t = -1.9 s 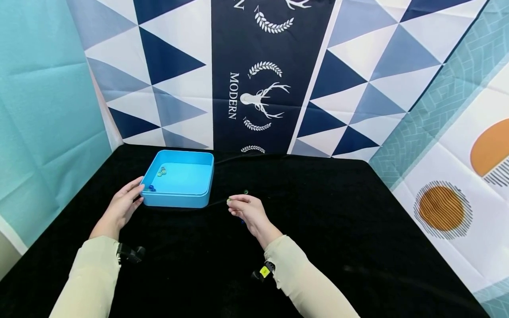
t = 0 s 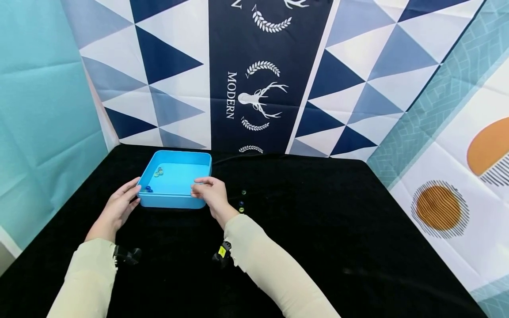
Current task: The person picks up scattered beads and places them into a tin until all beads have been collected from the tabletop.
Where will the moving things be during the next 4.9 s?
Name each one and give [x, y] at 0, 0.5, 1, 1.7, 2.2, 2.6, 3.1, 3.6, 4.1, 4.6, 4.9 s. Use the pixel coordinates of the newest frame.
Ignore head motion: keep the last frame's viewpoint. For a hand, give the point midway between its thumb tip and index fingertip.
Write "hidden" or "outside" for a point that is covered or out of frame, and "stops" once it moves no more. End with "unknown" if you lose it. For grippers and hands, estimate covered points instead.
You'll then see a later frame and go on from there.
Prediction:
pale green glass bead: [192, 187] [153, 182] stops
blue glass bead: [241, 222] [241, 222] [241, 222] [241, 222] [241, 222] [241, 222] [242, 222] [242, 221] [239, 218] [231, 204] [225, 197]
right hand: [201, 184] [203, 188] [211, 196] [225, 208] [245, 211] [252, 213] [249, 221] [249, 220] [247, 213] [240, 203] [233, 197]

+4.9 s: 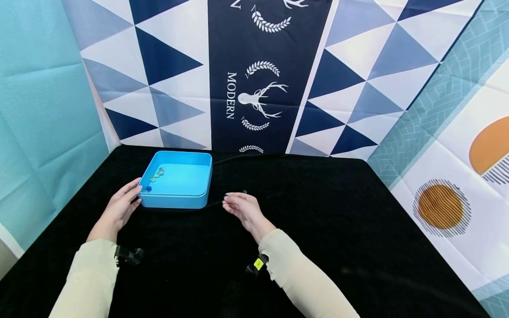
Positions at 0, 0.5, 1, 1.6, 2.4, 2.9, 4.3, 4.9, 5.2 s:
blue glass bead: [225, 197] [212, 188] [197, 185] [182, 187] [151, 189] stops
right hand: [234, 197] [220, 190] [204, 187] [200, 184] [211, 193] [220, 202] [252, 211] [249, 210] [248, 210]

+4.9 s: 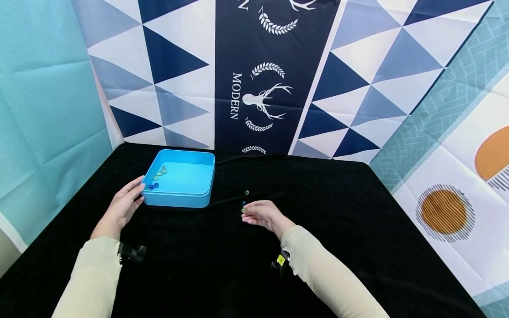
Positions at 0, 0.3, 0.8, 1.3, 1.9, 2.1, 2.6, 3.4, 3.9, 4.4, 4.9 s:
yellow-green glass bead: [244, 210] [243, 211] [244, 207] [236, 201] [221, 192] [217, 189] [206, 182] [189, 186] [166, 182] stops
right hand: [251, 210] [251, 211] [252, 206] [245, 201] [228, 191] [224, 189] [210, 181] [195, 181] [204, 185] [216, 193] [237, 199]

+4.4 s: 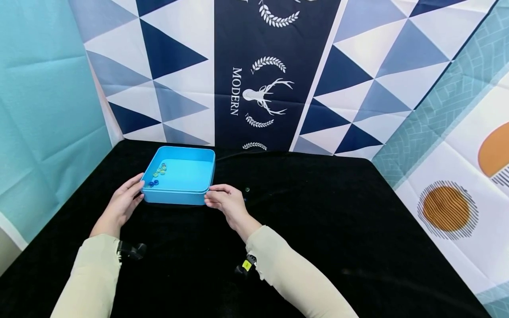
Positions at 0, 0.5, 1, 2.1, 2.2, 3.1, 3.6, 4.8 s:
dark green glass bead: [247, 189] [247, 189] hidden [248, 189] [248, 189] [248, 190] [252, 188] [232, 186]
right hand: [216, 191] [237, 196] [253, 193] [257, 187] [256, 187] [256, 188] [260, 187] [240, 185]

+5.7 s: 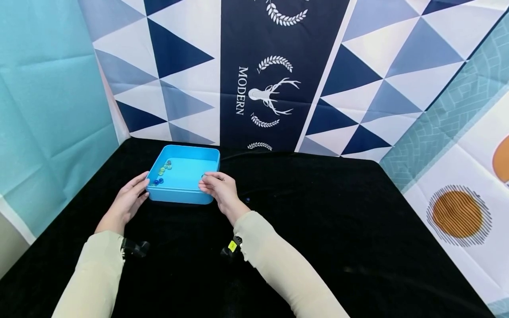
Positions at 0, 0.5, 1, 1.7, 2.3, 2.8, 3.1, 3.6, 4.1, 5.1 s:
dark green glass bead: [203, 177] [188, 183] [169, 191] stops
dark blue glass bead: [247, 200] [247, 200] [247, 200] [247, 200] [247, 200] [249, 201] [249, 200] [246, 201] [246, 198] [222, 177]
right hand: [212, 176] [215, 177] [228, 184] [250, 196] [260, 201] [258, 200] [256, 200] [254, 202] [255, 198] [229, 179]

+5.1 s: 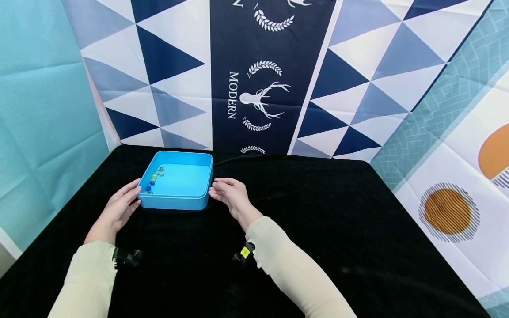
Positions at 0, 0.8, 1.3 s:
dark blue glass bead: [214, 181] [199, 180] [185, 195]
right hand: [222, 183] [206, 181] [211, 181]

